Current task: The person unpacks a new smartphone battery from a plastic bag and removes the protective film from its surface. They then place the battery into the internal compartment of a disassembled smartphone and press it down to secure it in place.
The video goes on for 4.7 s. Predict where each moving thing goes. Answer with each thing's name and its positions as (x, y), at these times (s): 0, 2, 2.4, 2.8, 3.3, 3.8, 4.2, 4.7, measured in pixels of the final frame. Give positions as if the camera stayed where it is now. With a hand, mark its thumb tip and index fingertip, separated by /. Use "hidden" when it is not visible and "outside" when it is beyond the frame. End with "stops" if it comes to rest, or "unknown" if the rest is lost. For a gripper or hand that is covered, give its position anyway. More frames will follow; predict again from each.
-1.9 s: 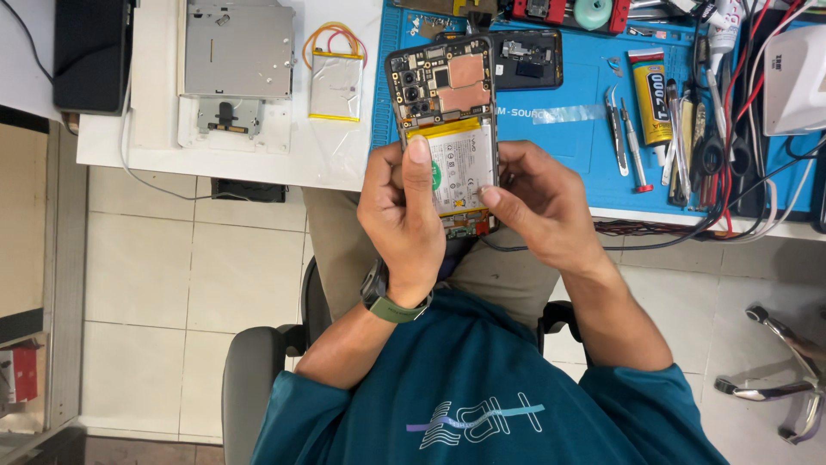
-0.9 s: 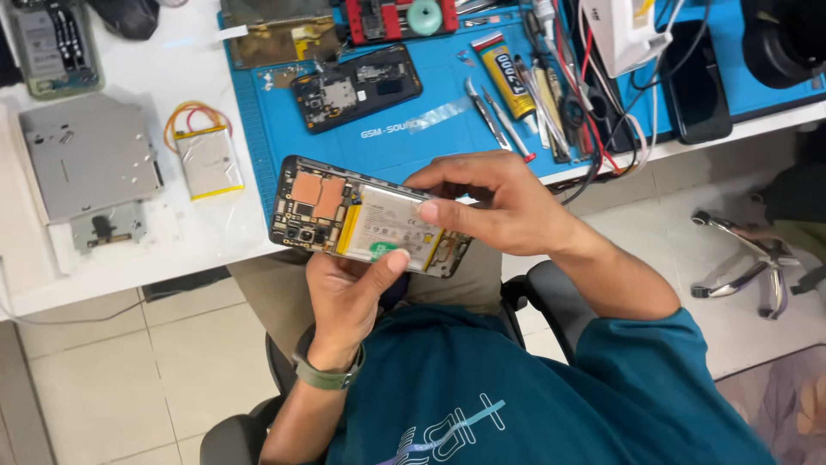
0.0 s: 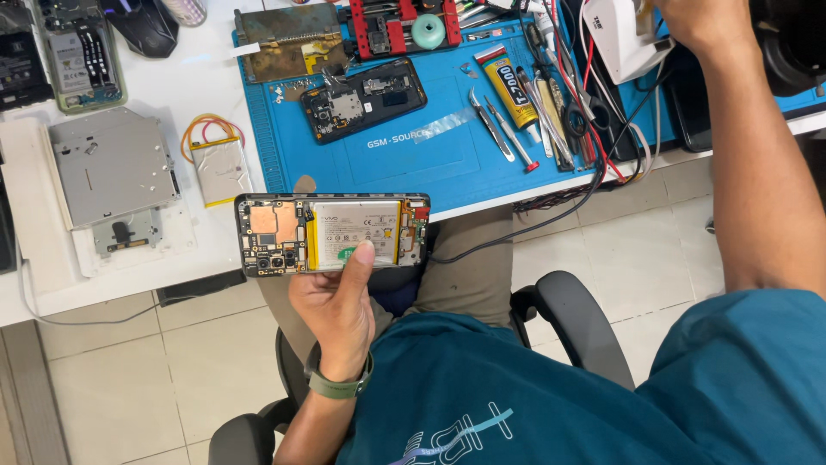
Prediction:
opened smartphone with exposed battery: (333, 234) (420, 183) (420, 183) (420, 183) (420, 183) (420, 183) (373, 227) (368, 218)
piece of clear tape: hidden hidden hidden hidden hidden (643, 79) (414, 211) (405, 217)
right hand: outside (663, 47)/(658, 55) (642, 44)/(645, 50) (655, 49)/(660, 57) (652, 68)/(654, 70) (635, 97)/(637, 104) (426, 216)/(420, 212) (416, 217)/(401, 206)

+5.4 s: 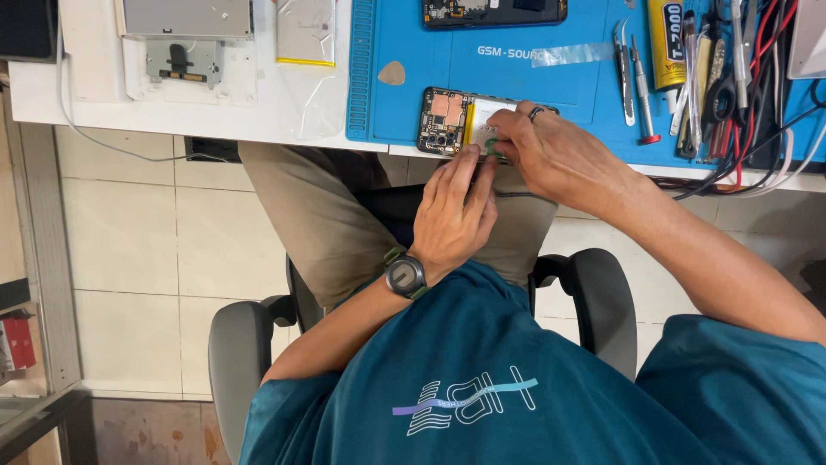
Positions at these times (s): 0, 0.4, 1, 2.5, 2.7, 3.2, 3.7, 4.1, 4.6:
opened smartphone with exposed battery: (480, 124) (481, 121) (481, 115) (497, 113) (497, 111) (500, 114) (499, 115) (494, 110) (493, 109)
left hand: (491, 195)/(498, 164) (485, 191)/(493, 158) (488, 185)/(489, 154) (513, 181)/(511, 153) (519, 179)/(517, 151) (504, 182)/(505, 150) (498, 178)/(495, 151) (500, 163)/(495, 146) (498, 160)/(493, 149)
right hand: (501, 155)/(501, 144) (500, 154)/(499, 137) (499, 150)/(492, 132) (622, 163)/(627, 151) (604, 159)/(613, 139) (608, 162)/(609, 152) (523, 173)/(525, 149) (521, 173)/(529, 143) (513, 177)/(531, 134)

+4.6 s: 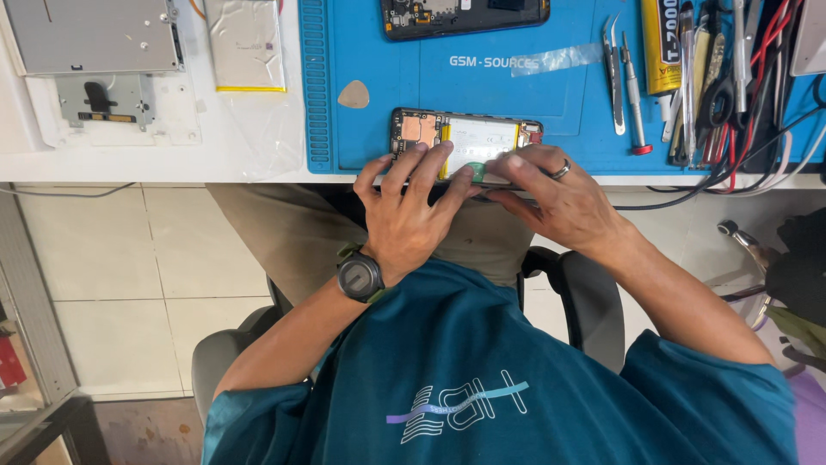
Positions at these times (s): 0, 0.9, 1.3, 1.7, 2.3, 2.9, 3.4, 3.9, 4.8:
opened smartphone with exposed battery: (467, 143) (482, 159) (482, 159) (482, 159) (482, 159) (482, 159) (482, 159) (482, 159) (492, 145)
piece of clear tape: hidden hidden hidden hidden outside (542, 184) (517, 162) (495, 129) (492, 124)
left hand: (477, 191)/(471, 178) (644, 185)/(636, 168) unknown

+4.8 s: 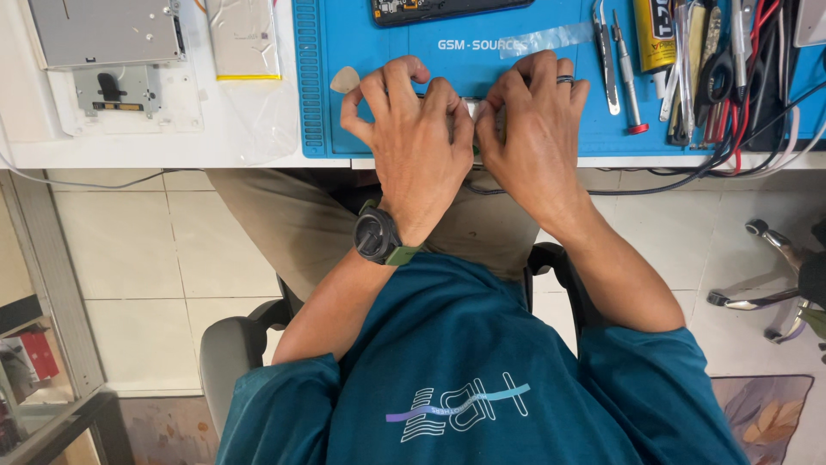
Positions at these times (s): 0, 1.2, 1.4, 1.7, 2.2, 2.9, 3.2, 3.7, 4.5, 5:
opened smartphone with exposed battery: (474, 127) (472, 137) (455, 145) (412, 177) (464, 157) (505, 125) (520, 125) (484, 136) (364, 106) (464, 203)
left hand: (452, 115)/(450, 125) (444, 159)/(455, 131) (430, 229)/(441, 216) (395, 232)/(385, 179) (425, 214)/(389, 119) (461, 222)/(457, 139) (479, 246)/(461, 139) (450, 206)/(467, 135) (367, 165)/(393, 84) (454, 264)/(468, 203)
right hand: (493, 111)/(502, 114) (479, 189)/(513, 82) (472, 205)/(508, 102) (462, 256)/(500, 163) (525, 178)/(532, 170) (554, 148)/(552, 148) (569, 154)/(568, 153) (520, 174)/(527, 159) (479, 192)/(487, 177) (562, 239)/(556, 155)

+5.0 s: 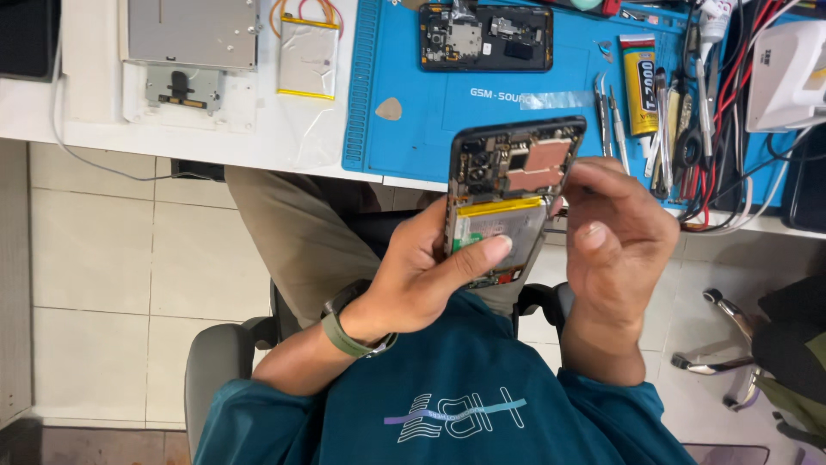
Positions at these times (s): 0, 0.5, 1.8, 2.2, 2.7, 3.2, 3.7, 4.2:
opened smartphone with exposed battery: (506, 204) (525, 223) (538, 225) (538, 226) (525, 218) (504, 209) (526, 248) (517, 249)
left hand: (495, 253)/(507, 207) (516, 270)/(525, 221) (528, 273)/(539, 227) (528, 269)/(533, 236) (520, 267)/(528, 224) (485, 231)/(508, 200) (502, 263)/(523, 237) (497, 263)/(512, 250)
right hand: (587, 238)/(578, 176) (571, 229)/(593, 219) (569, 237)/(582, 199) (569, 231)/(575, 202) (572, 223)/(574, 191) (542, 195)/(548, 175) (553, 188)/(548, 155) (524, 198)/(522, 184)

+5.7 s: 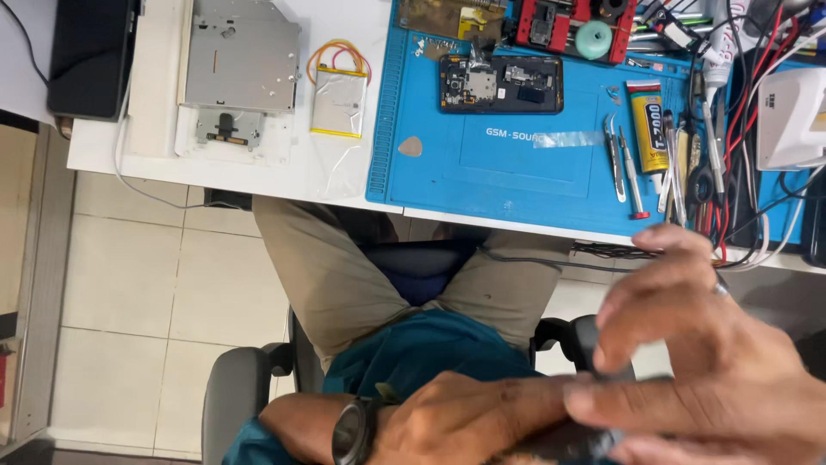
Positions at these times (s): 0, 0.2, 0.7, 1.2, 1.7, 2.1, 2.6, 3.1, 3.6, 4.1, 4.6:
opened smartphone with exposed battery: (568, 442) (561, 439) (526, 310) (525, 301) (527, 304) (530, 299) (534, 289) (533, 295) stops
left hand: outside/(574, 390) (529, 457)/(570, 387) (516, 350)/(519, 294) (517, 347)/(514, 289) (521, 347)/(516, 290) (516, 339)/(522, 289) (496, 295)/(508, 242) (493, 262)/(493, 257) stops
right hand: (578, 417)/(578, 407) (590, 422)/(575, 385) (647, 404)/(634, 354) (502, 450)/(520, 388) (542, 419)/(538, 385) outside/(540, 405) (561, 335)/(577, 278) (555, 328)/(571, 285) stops

